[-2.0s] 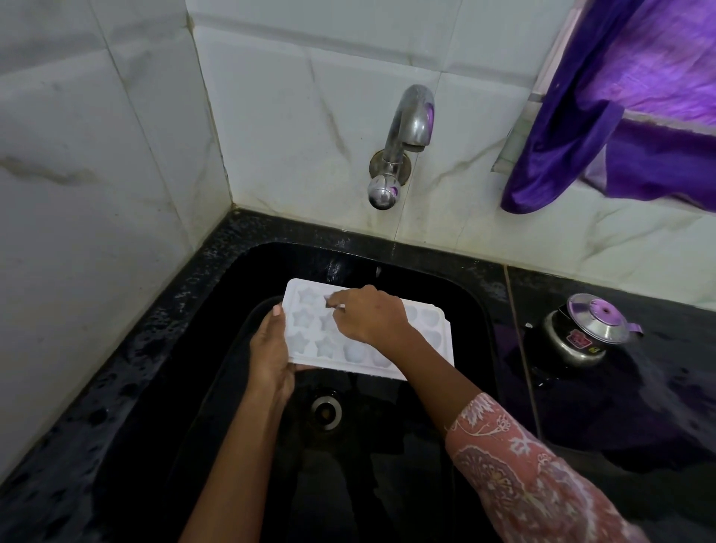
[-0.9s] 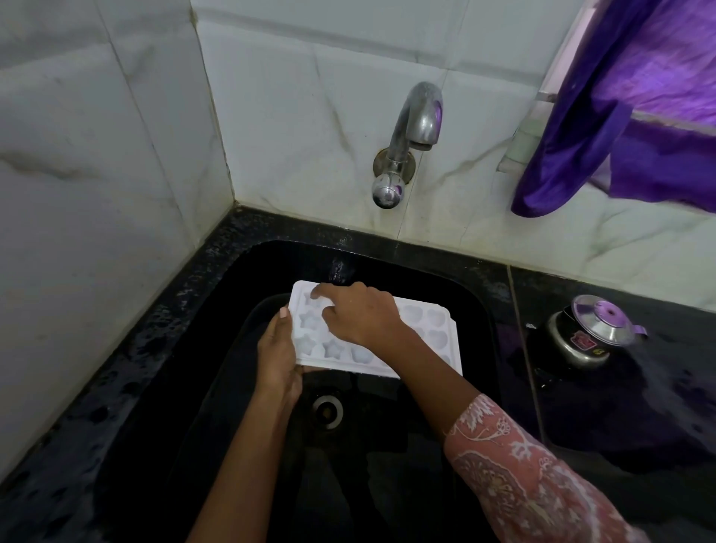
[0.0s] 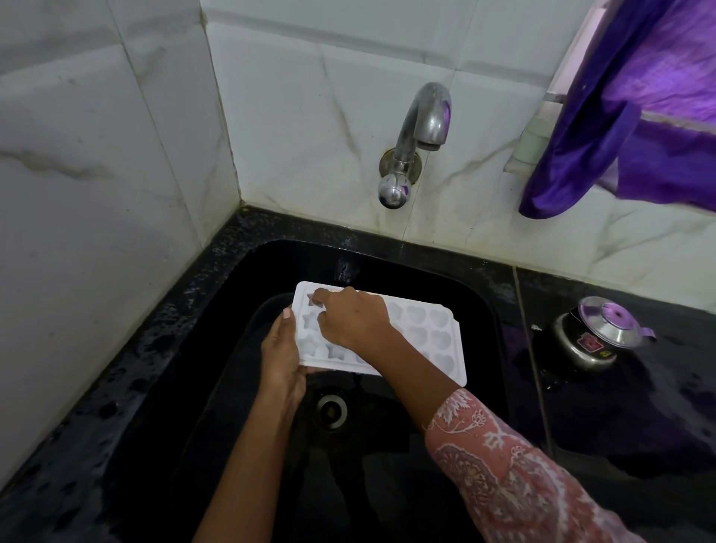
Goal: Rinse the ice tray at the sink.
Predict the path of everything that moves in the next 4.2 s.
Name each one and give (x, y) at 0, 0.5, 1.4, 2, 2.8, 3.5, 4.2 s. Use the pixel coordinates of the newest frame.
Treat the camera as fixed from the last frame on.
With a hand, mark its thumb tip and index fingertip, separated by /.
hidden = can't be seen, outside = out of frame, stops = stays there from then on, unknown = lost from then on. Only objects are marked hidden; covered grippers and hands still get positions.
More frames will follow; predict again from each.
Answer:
white ice cube tray: (378, 333) (373, 334) (359, 333) (360, 332) (363, 332) stops
left hand: (291, 307)/(308, 309) (285, 305)/(304, 309) (268, 308)/(286, 305) (268, 308)/(287, 303) (273, 305)/(292, 302) (271, 307)/(288, 303) (277, 308)/(294, 305)
right hand: (324, 303)/(312, 283) (323, 302)/(307, 288) (434, 341)/(417, 329) (437, 333)/(418, 330) (413, 330)/(396, 329) (412, 332)/(399, 328) (408, 320)/(393, 306)

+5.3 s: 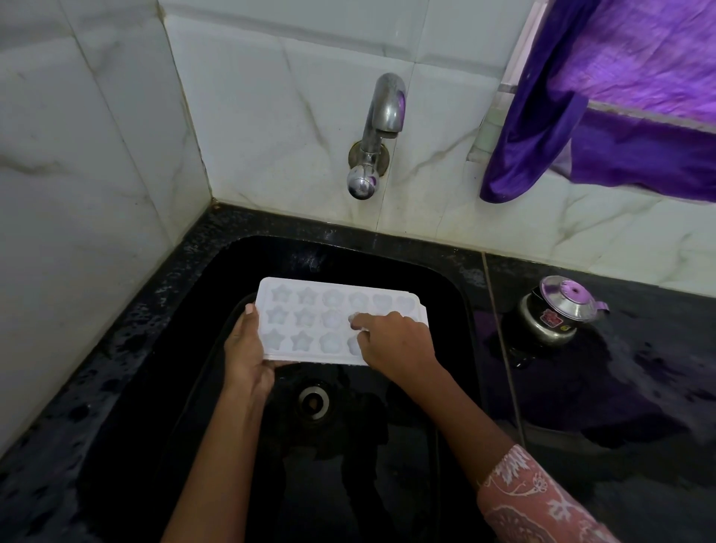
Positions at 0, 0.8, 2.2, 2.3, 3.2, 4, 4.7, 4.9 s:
right hand: (365, 320)/(347, 311) (343, 320)/(325, 310) (319, 311)/(304, 300) (317, 314)/(300, 305) (314, 313)/(298, 302) (302, 315)/(281, 300) (290, 313)/(271, 301) (285, 317)/(264, 307)

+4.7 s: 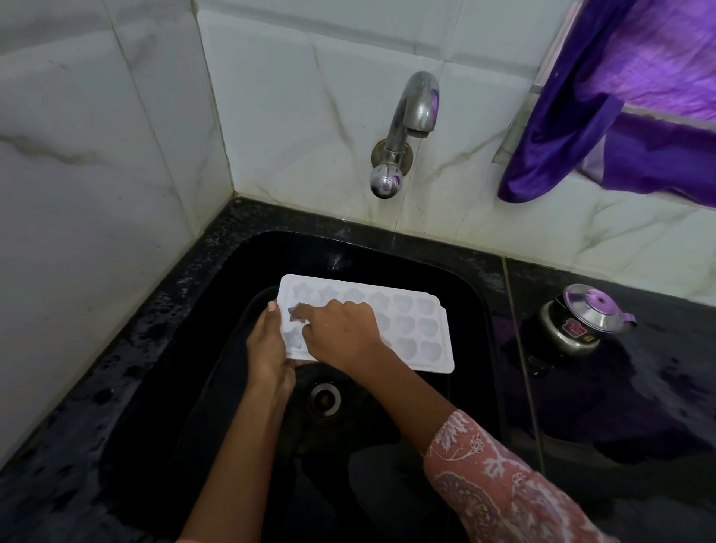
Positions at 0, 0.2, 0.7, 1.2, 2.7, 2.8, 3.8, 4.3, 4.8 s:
white ice cube tray: (365, 322) (364, 325) (351, 326) (345, 325) (347, 321) (348, 321) (350, 323) stops
left hand: (275, 301)/(292, 301) (273, 303)/(288, 304) (262, 305)/(279, 303) (256, 304)/(274, 302) (258, 299)/(274, 296) (259, 298)/(275, 296) (261, 300)/(278, 298) stops
right hand: (309, 309)/(290, 296) (304, 313)/(283, 302) (386, 323)/(370, 301) (425, 350)/(405, 334) (405, 347)/(383, 329) (400, 347)/(378, 327) (400, 347)/(381, 331) (383, 346)/(362, 327) (384, 338)/(364, 327)

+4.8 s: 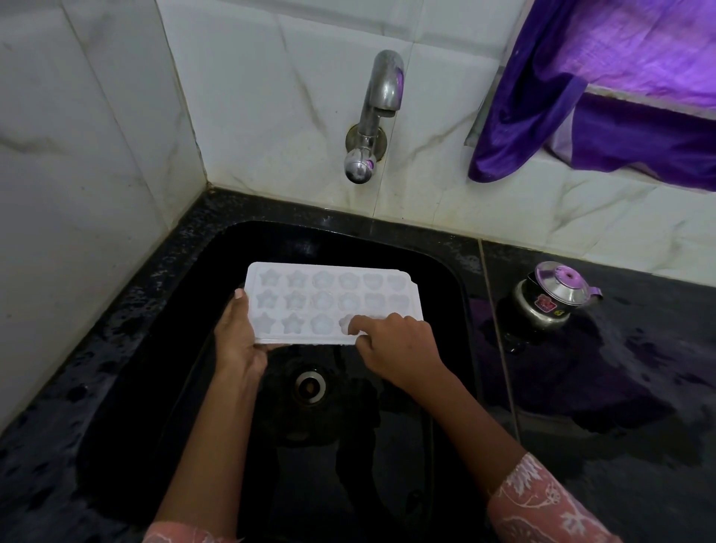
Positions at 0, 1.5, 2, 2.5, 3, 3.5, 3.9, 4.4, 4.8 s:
right hand: (363, 320)/(343, 311) (359, 321)/(352, 303) (336, 324)/(316, 312) (333, 324)/(318, 312) (319, 323)/(299, 306) (313, 319)/(293, 313) (308, 320)/(290, 315) (291, 314)/(270, 299) (283, 326)/(257, 312)

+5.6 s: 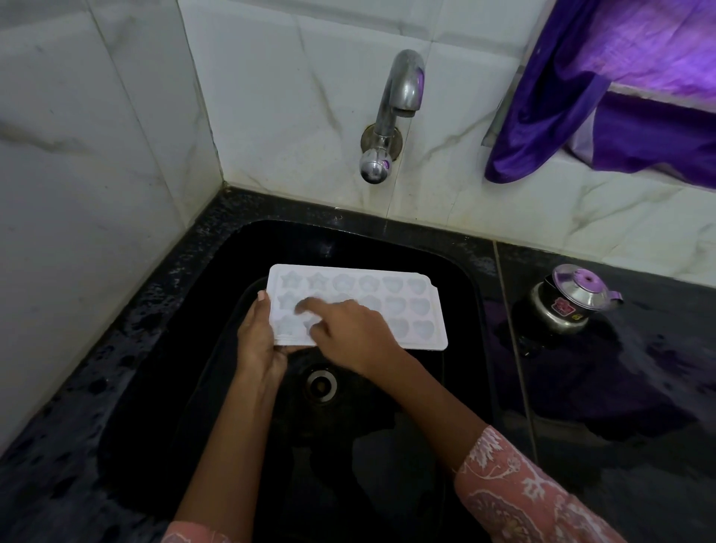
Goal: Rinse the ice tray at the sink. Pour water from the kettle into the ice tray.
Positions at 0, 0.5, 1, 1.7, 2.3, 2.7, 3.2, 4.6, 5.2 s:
white ice cube tray: (356, 309) (359, 317) (359, 319) (369, 306) (377, 332) (412, 352) (509, 382) (594, 399) (594, 397)
left hand: (266, 289)/(287, 292) (271, 292)/(293, 292) (283, 307)/(284, 297) (291, 309)/(283, 313) (299, 323)/(296, 301) (326, 332)/(317, 308) (425, 358)/(415, 339) (515, 341)/(494, 316) (577, 308)/(546, 277)
right hand: (312, 316)/(293, 299) (432, 324)/(429, 308) (435, 327)/(443, 309) (466, 325)/(463, 322) (452, 348)/(466, 336) (493, 359)/(496, 344) (596, 391)/(589, 373) (686, 384)/(669, 375) (611, 298)/(600, 287)

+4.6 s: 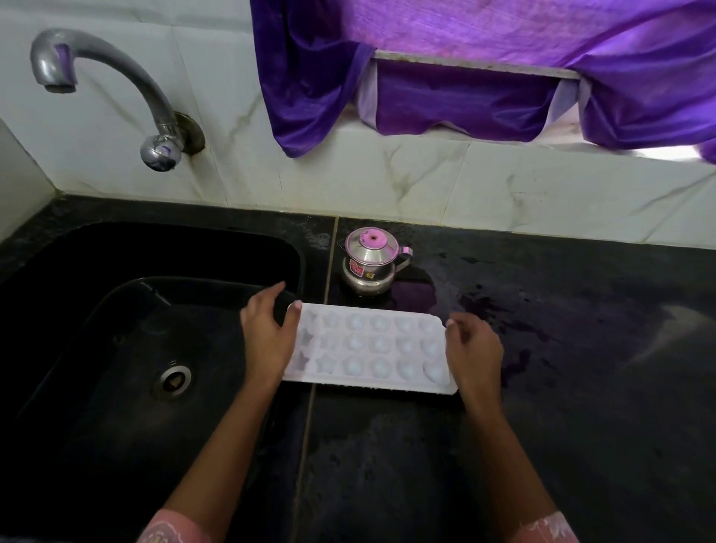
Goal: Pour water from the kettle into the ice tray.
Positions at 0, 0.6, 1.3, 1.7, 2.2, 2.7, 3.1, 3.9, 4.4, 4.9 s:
small steel kettle with lid: (370, 262) (371, 259) (406, 257) (458, 304) (482, 325) (483, 330) (484, 331) (468, 325) stops
left hand: (294, 303)/(281, 283) (364, 265)/(347, 241) (390, 255)/(382, 231) (396, 314)/(371, 274) (329, 376)/(283, 298) (331, 384)/(288, 304) stops
right hand: (455, 323)/(451, 317) (398, 252)/(402, 244) (443, 234)/(437, 239) (505, 276)/(504, 282) (521, 295)/(527, 299) (510, 297)/(516, 301) (511, 297)/(520, 302) (495, 285)/(500, 289) (485, 285)/(492, 289) (491, 286)/(497, 290)

